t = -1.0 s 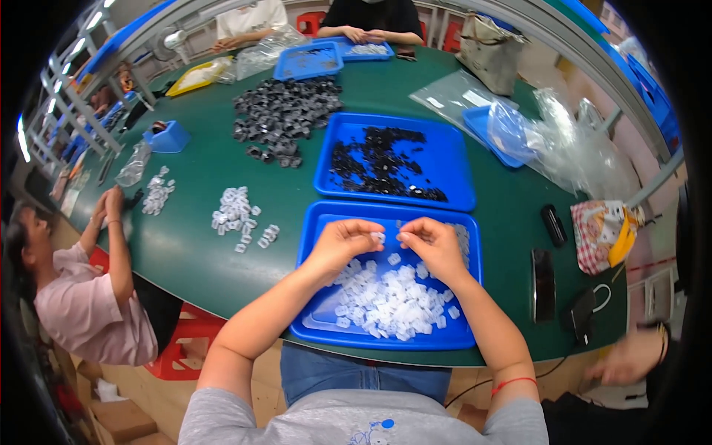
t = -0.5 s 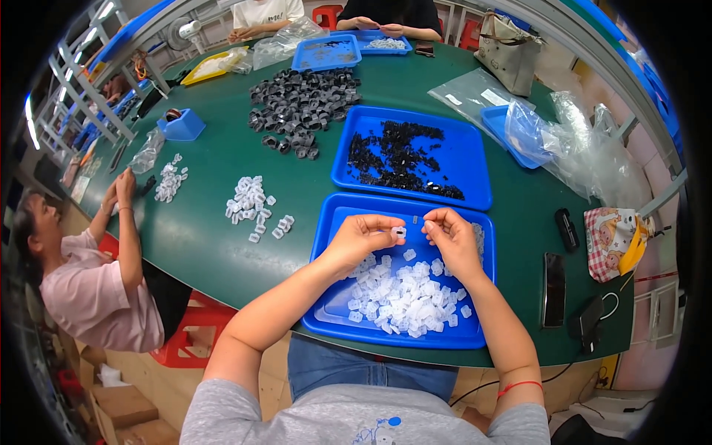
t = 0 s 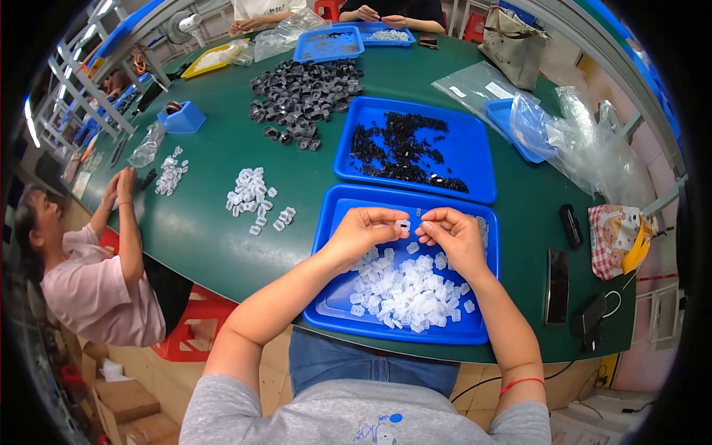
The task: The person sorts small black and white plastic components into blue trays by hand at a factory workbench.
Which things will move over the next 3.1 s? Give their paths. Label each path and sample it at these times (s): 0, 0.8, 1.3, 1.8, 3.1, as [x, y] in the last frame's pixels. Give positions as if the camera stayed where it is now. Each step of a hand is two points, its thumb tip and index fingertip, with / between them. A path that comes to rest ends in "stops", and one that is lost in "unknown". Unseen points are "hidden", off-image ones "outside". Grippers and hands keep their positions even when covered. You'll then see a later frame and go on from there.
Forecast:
right hand: [427, 223]/[424, 220] [423, 233]/[420, 228] [423, 233]/[419, 225] [426, 226]/[421, 221] [417, 231]/[418, 236]

